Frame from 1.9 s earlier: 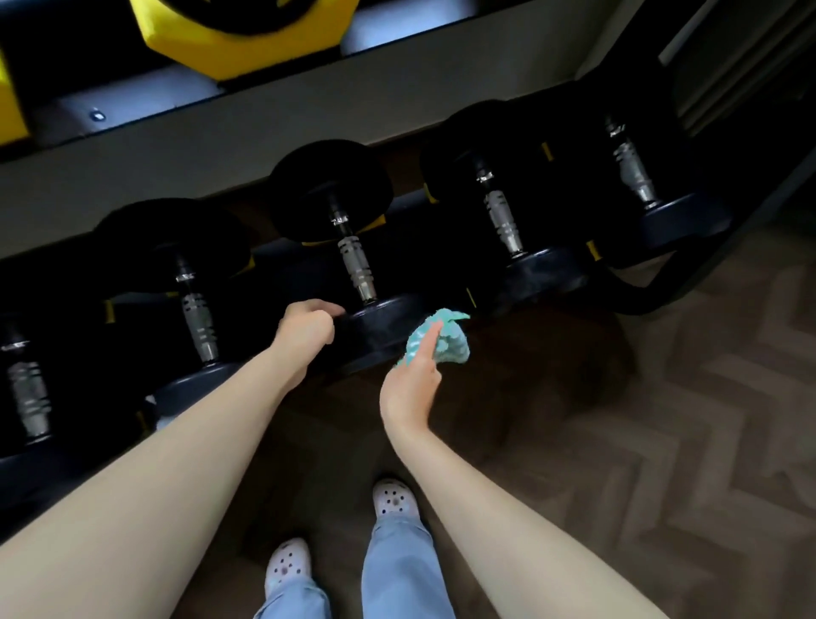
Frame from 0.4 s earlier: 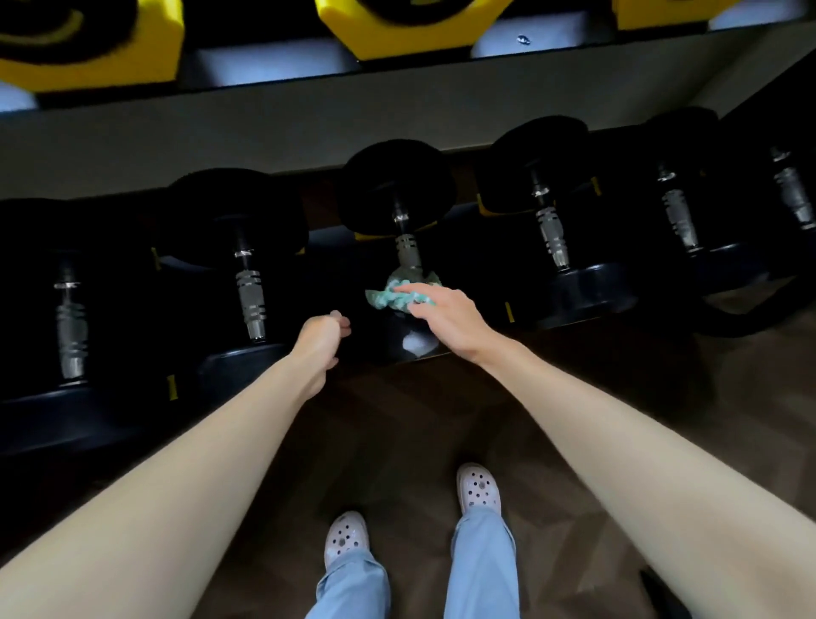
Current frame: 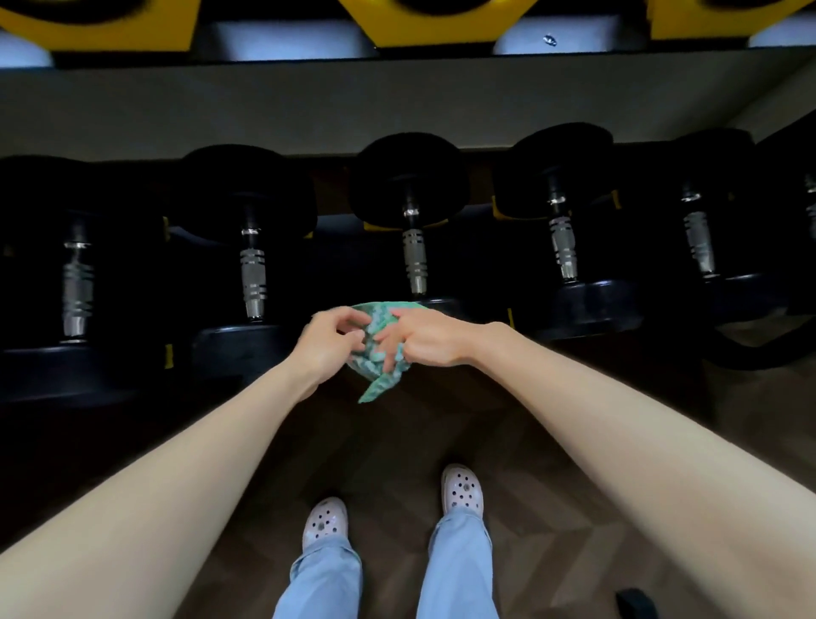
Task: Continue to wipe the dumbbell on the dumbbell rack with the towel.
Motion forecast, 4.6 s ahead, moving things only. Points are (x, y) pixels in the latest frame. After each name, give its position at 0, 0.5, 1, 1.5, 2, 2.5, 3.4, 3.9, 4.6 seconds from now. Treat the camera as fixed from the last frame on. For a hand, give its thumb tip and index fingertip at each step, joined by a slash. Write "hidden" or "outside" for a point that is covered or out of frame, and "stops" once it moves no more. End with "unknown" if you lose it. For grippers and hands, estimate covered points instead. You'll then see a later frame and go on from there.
green and white zigzag towel: (380, 347) (508, 346) (530, 332) (528, 299) (500, 259) (348, 337) (170, 396) (226, 276) (262, 251)
left hand: (357, 333)/(370, 320) (398, 324)/(415, 312) (473, 284)/(497, 325) (496, 262)/(509, 254) (504, 302)/(521, 299) (166, 350)/(182, 311) (112, 350)/(154, 323) (169, 276)/(161, 260) (238, 222)/(251, 234)
right hand: (395, 359)/(386, 377) (534, 361)/(526, 371) (571, 308)/(543, 298) (554, 312)/(533, 303) (509, 256)/(489, 248) (353, 343)/(351, 313) (179, 389)/(168, 370) (274, 269)/(274, 242) (256, 225)/(276, 231)

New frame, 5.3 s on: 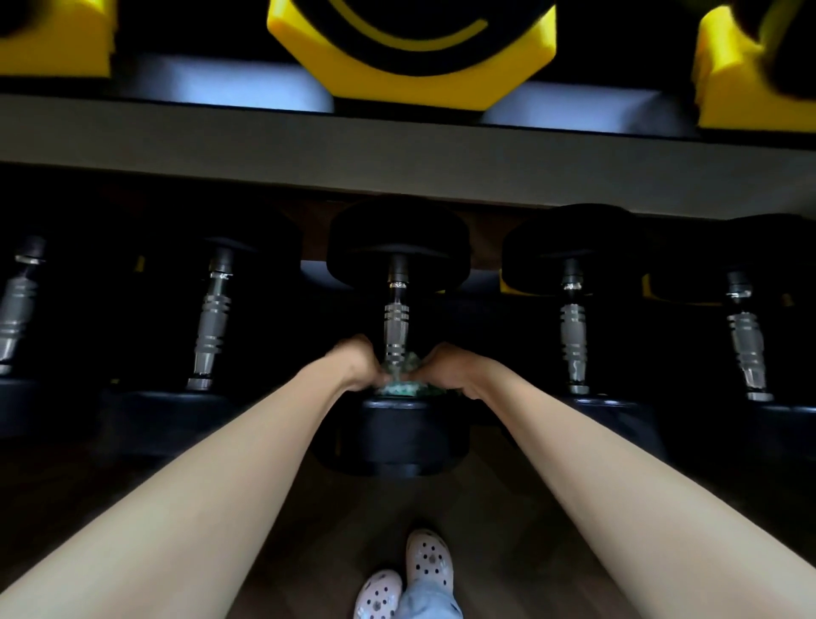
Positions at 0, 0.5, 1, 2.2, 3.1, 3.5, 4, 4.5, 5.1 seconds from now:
green and white zigzag towel: (403, 379) (424, 384) (606, 329) (574, 363) (726, 419) outside (768, 310) (739, 320) (763, 394)
left hand: (392, 386)/(369, 377) (394, 384)/(397, 390) (592, 304)/(564, 318) (563, 367)/(530, 353) (679, 408)/(698, 413) outside/(806, 357) (735, 301)/(756, 299) (749, 293)/(743, 310) (763, 393)/(727, 380)
right hand: (397, 374)/(414, 369) (409, 375)/(408, 362) (612, 305)/(608, 318) (582, 349)/(587, 346) (716, 409)/(721, 417) outside (798, 302)/(786, 294) (736, 295)/(726, 293) (763, 379)/(756, 369)

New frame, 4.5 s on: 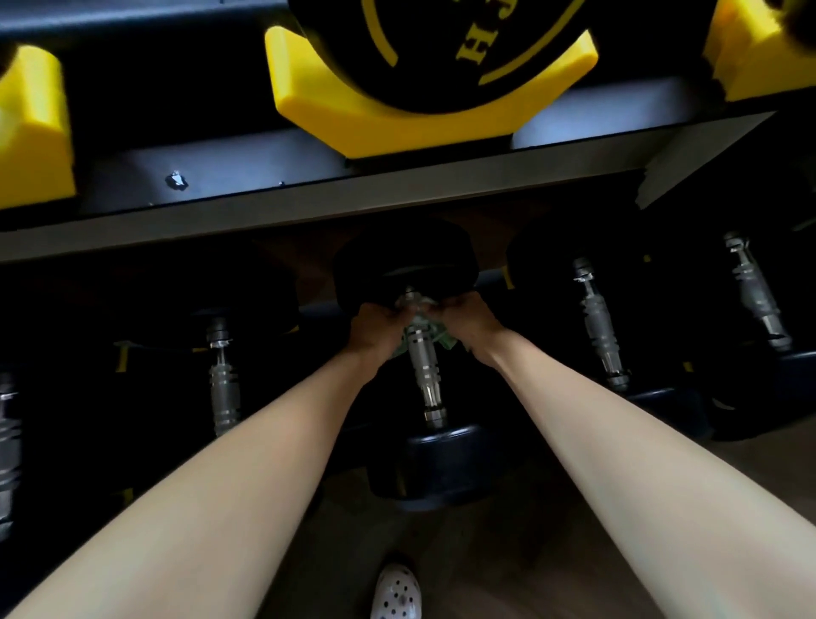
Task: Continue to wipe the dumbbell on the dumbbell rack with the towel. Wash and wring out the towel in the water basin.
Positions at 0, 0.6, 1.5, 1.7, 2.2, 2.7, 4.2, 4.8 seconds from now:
green and white zigzag towel: (422, 328) (443, 407) outside hidden hidden hidden outside outside
left hand: (415, 300)/(412, 320) (431, 410)/(414, 399) outside unknown
right hand: (412, 303)/(426, 296) (434, 394)/(450, 375) outside unknown

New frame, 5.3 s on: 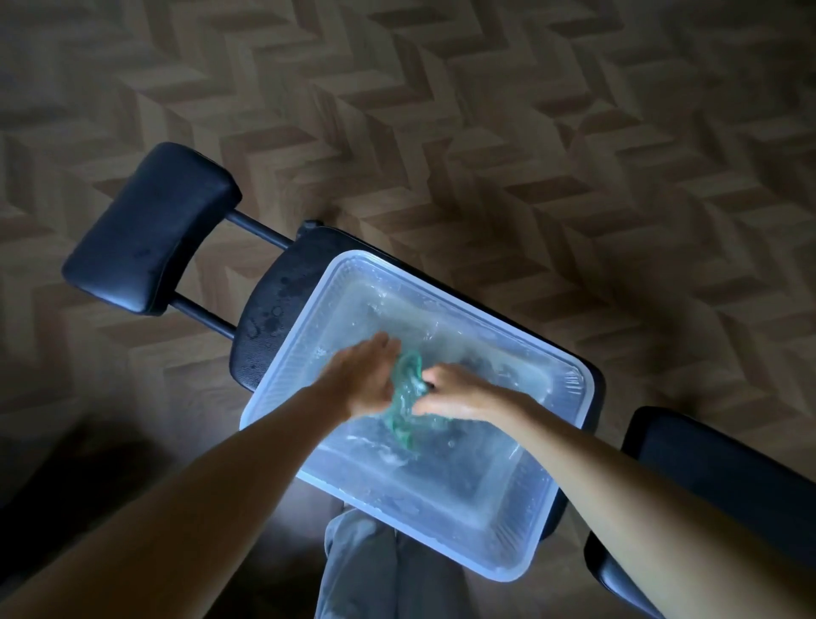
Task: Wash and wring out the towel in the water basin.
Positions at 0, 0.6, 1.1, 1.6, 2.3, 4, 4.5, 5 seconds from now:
green and white zigzag towel: (407, 396) (401, 403) (401, 369) (413, 387) (397, 349) (404, 372) (398, 365) (391, 355)
left hand: (388, 368)/(391, 354) (373, 352)/(396, 353) (369, 388)/(384, 327) (379, 371)/(383, 364) (375, 363)/(390, 297) (397, 367)/(402, 372) (401, 375)/(406, 376) (356, 353)/(354, 335)
right hand: (415, 409)/(428, 405) (421, 377)/(410, 366) (395, 365)/(386, 366) (456, 407)/(432, 400) (404, 365)/(413, 337) (400, 371)/(415, 380) (394, 371)/(411, 380) (389, 403)/(415, 345)

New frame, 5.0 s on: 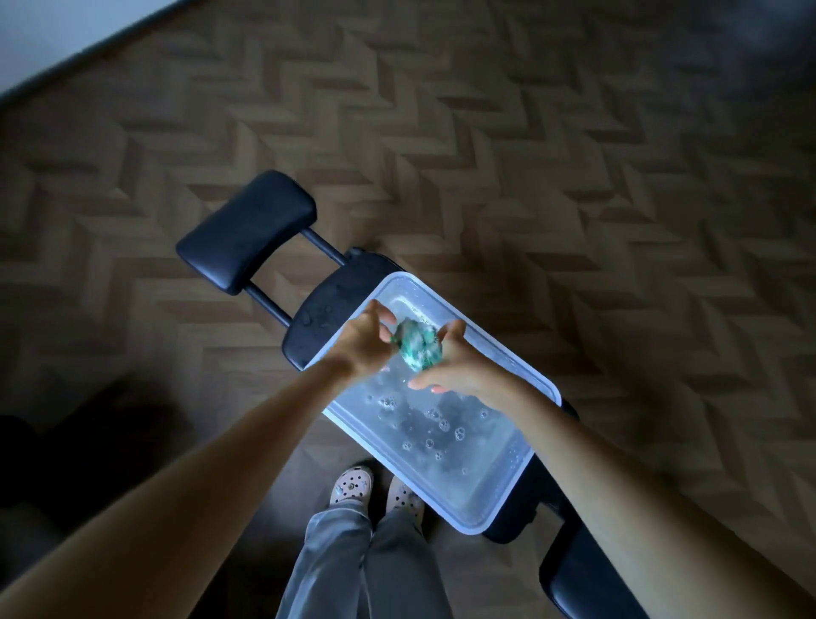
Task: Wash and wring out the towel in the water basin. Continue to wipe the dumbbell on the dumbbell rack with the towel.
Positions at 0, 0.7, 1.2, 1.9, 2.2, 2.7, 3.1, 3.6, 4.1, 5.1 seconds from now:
green and white zigzag towel: (417, 345) outside hidden outside outside outside outside outside outside outside
right hand: (409, 378)/(435, 341) outside unknown

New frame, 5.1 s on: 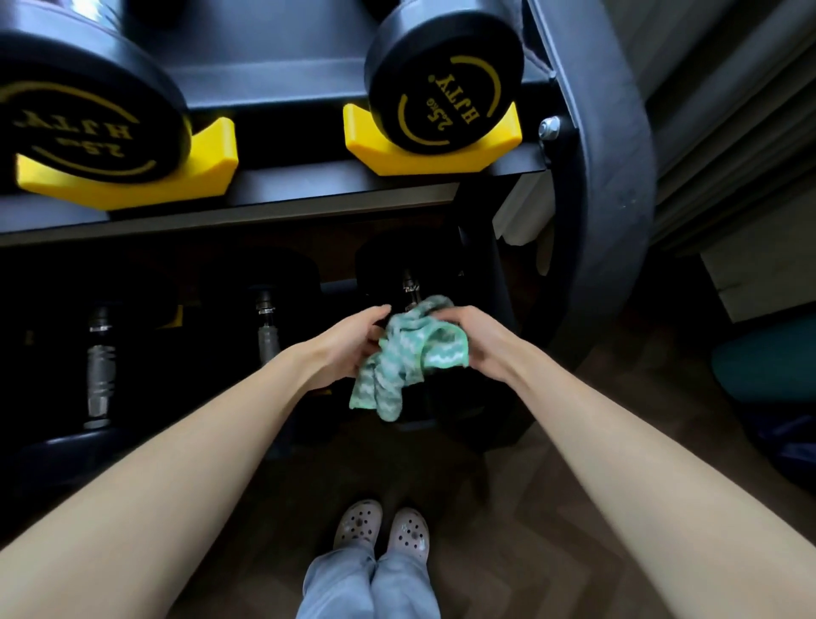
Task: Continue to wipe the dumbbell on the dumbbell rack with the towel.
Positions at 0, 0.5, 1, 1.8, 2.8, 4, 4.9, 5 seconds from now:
green and white zigzag towel: (408, 355) (416, 331) (438, 321) (422, 320) (405, 398) (279, 337) (279, 387) (276, 385)
left hand: (393, 312)/(410, 348) (401, 318)/(407, 307) (422, 331)/(413, 320) (405, 289)/(408, 292) (401, 388)/(386, 406) (259, 306)/(267, 313) (252, 390)/(254, 396) (247, 392)/(249, 399)
right hand: (425, 320)/(413, 326) (437, 308)/(412, 312) (442, 294)/(432, 286) (427, 290)/(424, 294) (420, 381)/(431, 376) (271, 309)/(281, 318) (273, 387)/(289, 374) (271, 392)/(286, 378)

